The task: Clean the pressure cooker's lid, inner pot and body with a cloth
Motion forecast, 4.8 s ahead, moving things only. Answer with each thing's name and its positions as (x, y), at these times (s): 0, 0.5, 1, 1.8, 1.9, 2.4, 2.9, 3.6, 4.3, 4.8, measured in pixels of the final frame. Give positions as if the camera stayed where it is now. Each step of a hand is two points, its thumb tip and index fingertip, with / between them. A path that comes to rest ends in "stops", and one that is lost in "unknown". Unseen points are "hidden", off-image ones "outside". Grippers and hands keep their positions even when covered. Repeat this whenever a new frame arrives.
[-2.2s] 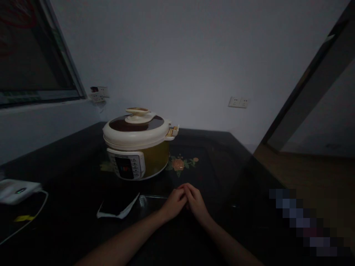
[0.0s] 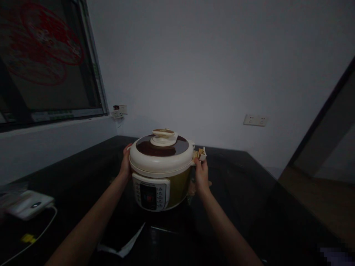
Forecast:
gold and cream pressure cooker body: (161, 183) (175, 189) (184, 195) (183, 191) stops
cream and brown pressure cooker lid: (162, 149) (177, 152) (188, 154) stops
black cloth with white edges: (122, 239) (122, 239) (122, 239) (122, 239) (122, 239) (112, 236) outside outside outside outside
left hand: (131, 148)/(132, 145) (144, 151)/(142, 147) (153, 154)/(149, 149) (142, 170)/(145, 166) (133, 189)/(137, 185) (122, 232)/(128, 220) (176, 265)/(188, 246) outside/(180, 259) outside (158, 265)/(173, 265)
right hand: (196, 158)/(197, 152) (215, 162)/(214, 157) (230, 164)/(225, 159) (232, 179)/(230, 173) (230, 195)/(229, 189) (211, 232)/(209, 231) (207, 238)/(205, 238) outside/(185, 250) outside/(184, 254) (195, 260)/(190, 250)

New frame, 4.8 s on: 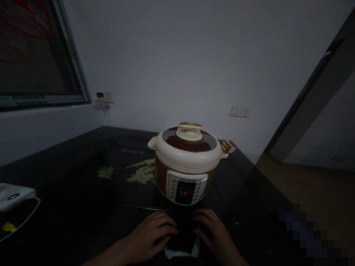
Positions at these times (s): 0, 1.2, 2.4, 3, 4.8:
left hand: (167, 238)/(180, 236) (153, 145)/(159, 140) (171, 142)/(166, 134) (166, 135)/(169, 131) (158, 136)/(158, 133)
right hand: (196, 230)/(192, 223) (225, 146)/(220, 144) (205, 133)/(205, 138) (212, 136)/(214, 144) (178, 126)/(183, 123)

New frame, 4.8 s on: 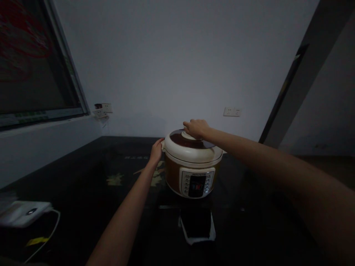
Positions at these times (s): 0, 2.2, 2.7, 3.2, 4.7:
cream and brown pressure cooker lid: (193, 143) hidden (305, 221) (287, 214) (279, 216)
left hand: (165, 139)/(164, 137) (251, 206)/(257, 191) (253, 223)/(250, 212) (243, 216)/(241, 206) (241, 209)/(241, 202)

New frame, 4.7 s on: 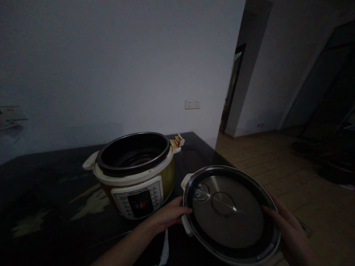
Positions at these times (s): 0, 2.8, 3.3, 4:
cream and brown pressure cooker lid: (226, 208) (172, 217) stops
left hand: (193, 214)/(196, 203) (109, 205)/(129, 191) (109, 145)/(107, 143) (111, 148)/(110, 144)
right hand: (262, 201)/(261, 189) (257, 179)/(250, 172) (161, 139)/(165, 136) (161, 139)/(164, 135)

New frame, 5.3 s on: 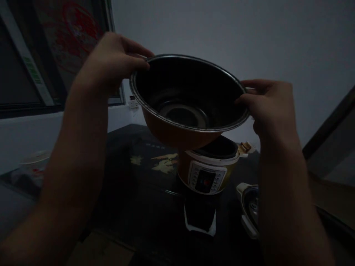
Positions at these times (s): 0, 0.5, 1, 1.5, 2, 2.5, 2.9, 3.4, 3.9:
dark inner pot with copper exterior: (187, 102) (130, 148) (138, 180) (146, 185) (144, 183) stops
left hand: (150, 71)/(152, 57) (84, 107)/(94, 95) (109, 156)/(118, 149) (119, 161)/(127, 156) (118, 159)/(122, 155) (175, 225)/(189, 223) (189, 222)/(196, 209) (192, 219)/(198, 215) (194, 238)/(203, 226)
right hand: (238, 103)/(237, 85) (181, 133)/(177, 120) (166, 173)/(163, 160) (172, 178)/(167, 169) (169, 172)/(170, 162) (208, 212)/(203, 211) (214, 217)/(213, 206) (209, 231)/(204, 216) (217, 234)/(207, 231)

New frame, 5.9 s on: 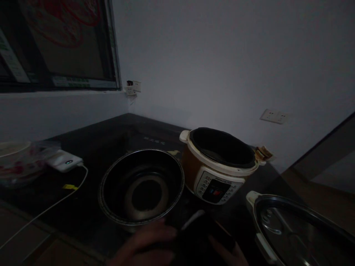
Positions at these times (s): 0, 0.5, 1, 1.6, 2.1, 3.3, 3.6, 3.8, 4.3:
dark inner pot with copper exterior: (143, 189) (145, 190) (145, 189) (144, 179) (144, 189) (137, 186) (144, 189) (144, 190) (147, 192)
black cloth with white edges: (205, 215) (189, 177) (183, 175) (181, 174) (190, 193) (166, 205) (127, 242) (122, 241) hidden

